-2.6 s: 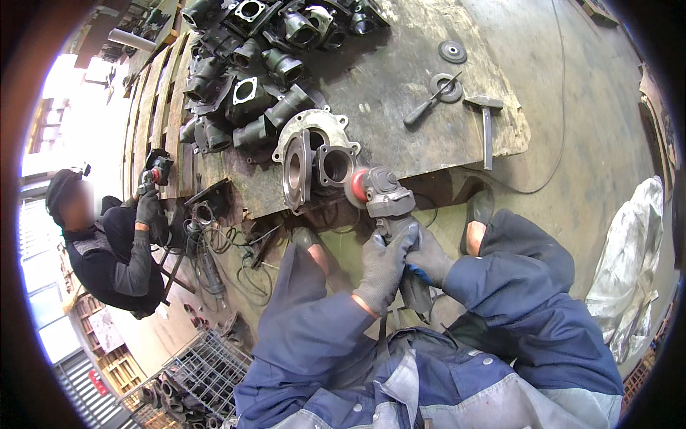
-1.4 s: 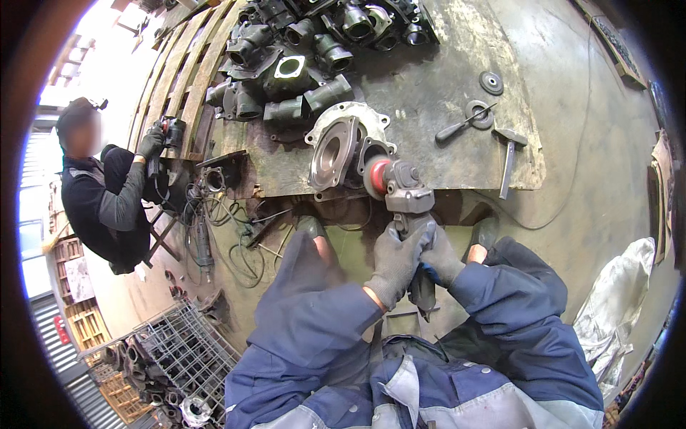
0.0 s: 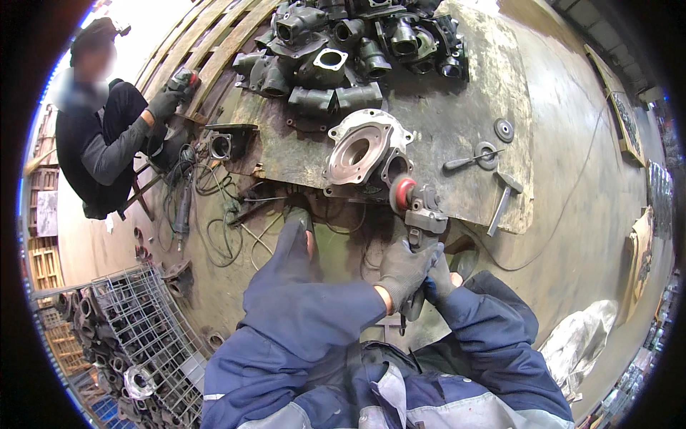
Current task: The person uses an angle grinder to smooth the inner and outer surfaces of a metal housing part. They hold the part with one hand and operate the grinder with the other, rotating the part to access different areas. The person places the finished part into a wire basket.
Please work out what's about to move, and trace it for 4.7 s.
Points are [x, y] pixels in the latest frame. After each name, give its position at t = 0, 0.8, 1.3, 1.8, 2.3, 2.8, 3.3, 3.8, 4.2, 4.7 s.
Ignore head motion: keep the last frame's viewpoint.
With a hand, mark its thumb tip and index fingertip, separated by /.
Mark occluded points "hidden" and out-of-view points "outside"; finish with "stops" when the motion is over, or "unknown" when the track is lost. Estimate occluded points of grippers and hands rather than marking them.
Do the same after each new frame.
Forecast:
grey angle grinder with red wire cup brush: [421, 235] [420, 213] [418, 220] [450, 218] [463, 205] [525, 196] [540, 200] stops
metal housing with dark round flange: [367, 158] [367, 158] [367, 158] [367, 158] [367, 158] [367, 158] [372, 159] [381, 151] [389, 151] [391, 151]
left hand: [440, 247]/[429, 248] [440, 220]/[426, 224] [437, 231]/[424, 236] [463, 230]/[449, 228] [448, 198]/[451, 212] [367, 133]/[349, 128] [379, 159]/[369, 157] [381, 170]/[388, 163] [367, 132]/[355, 123] [376, 143]/[352, 140]
right hand: [409, 264]/[411, 246] [414, 231]/[414, 219] [411, 244]/[409, 234] [437, 234]/[439, 221] [446, 228]/[450, 195] [515, 213]/[506, 187] [531, 212]/[520, 190] [530, 213]/[518, 198] [532, 213]/[516, 200] [536, 213]/[523, 196]

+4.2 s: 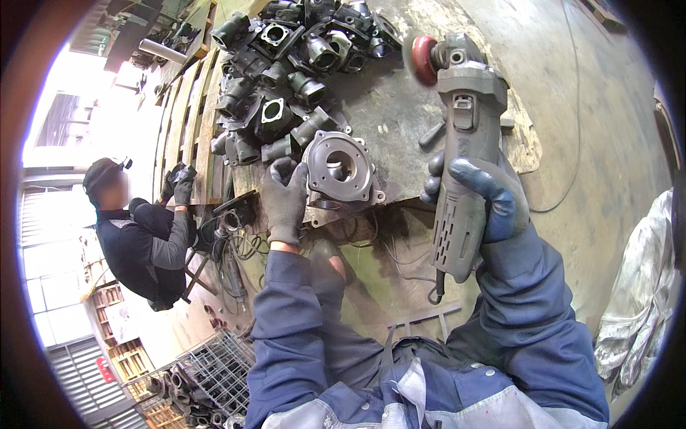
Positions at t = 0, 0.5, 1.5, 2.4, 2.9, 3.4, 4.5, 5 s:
grey angle grinder with red wire cup brush: [471, 145] [470, 144] [464, 153] [453, 151] [460, 168] [448, 177] [439, 212] [420, 201]
metal housing with dark round flange: [338, 168] [337, 168] [337, 171] [269, 209] [265, 201] stops
metal housing with bright machined flange: [250, 335] [250, 335] [250, 335] [250, 335] [250, 335] [250, 335] [270, 332] [320, 333]
left hand: [307, 166]/[298, 162] [327, 167]/[310, 174] [334, 165]/[320, 173] [253, 207]/[258, 210] [250, 216]/[260, 208] [319, 340]/[322, 339] [279, 329]/[284, 335] [332, 343]/[331, 345]
right hand: [460, 166]/[440, 160] [461, 165]/[447, 150] [458, 162]/[448, 144] [450, 163]/[436, 152] [459, 156]/[450, 144] [431, 181]/[426, 166] [424, 205]/[437, 183] [413, 201]/[416, 191]

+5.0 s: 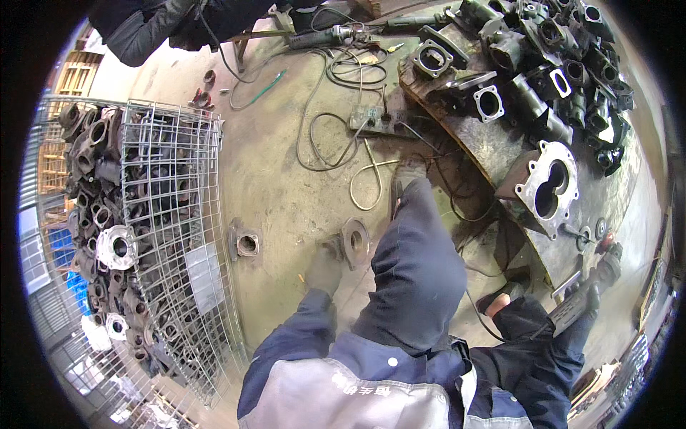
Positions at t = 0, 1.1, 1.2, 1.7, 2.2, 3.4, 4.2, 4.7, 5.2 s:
grey angle grinder with red wire cup brush: [590, 287] [606, 317] [607, 320] [612, 327] [612, 327] [607, 317] [603, 311] [602, 309] [590, 296]
metal housing with bright machined flange: [353, 242] [398, 181] [451, 162] [565, 164] [551, 172] [566, 184] [570, 190] stops
left hand: [341, 257]/[332, 254] [372, 182]/[365, 165] [421, 156]/[419, 143] [559, 160]/[542, 151] [543, 176]/[531, 165] [555, 188]/[544, 181] [562, 197]/[545, 192] [573, 245]/[560, 236] [597, 293]/[586, 284]
right hand: [596, 289]/[586, 275] [606, 323]/[602, 304] [607, 325]/[602, 308] [610, 332]/[607, 317] [609, 333]/[608, 318] [607, 326]/[607, 300] [607, 317]/[607, 292] [605, 314]/[604, 291] [590, 308]/[586, 289]

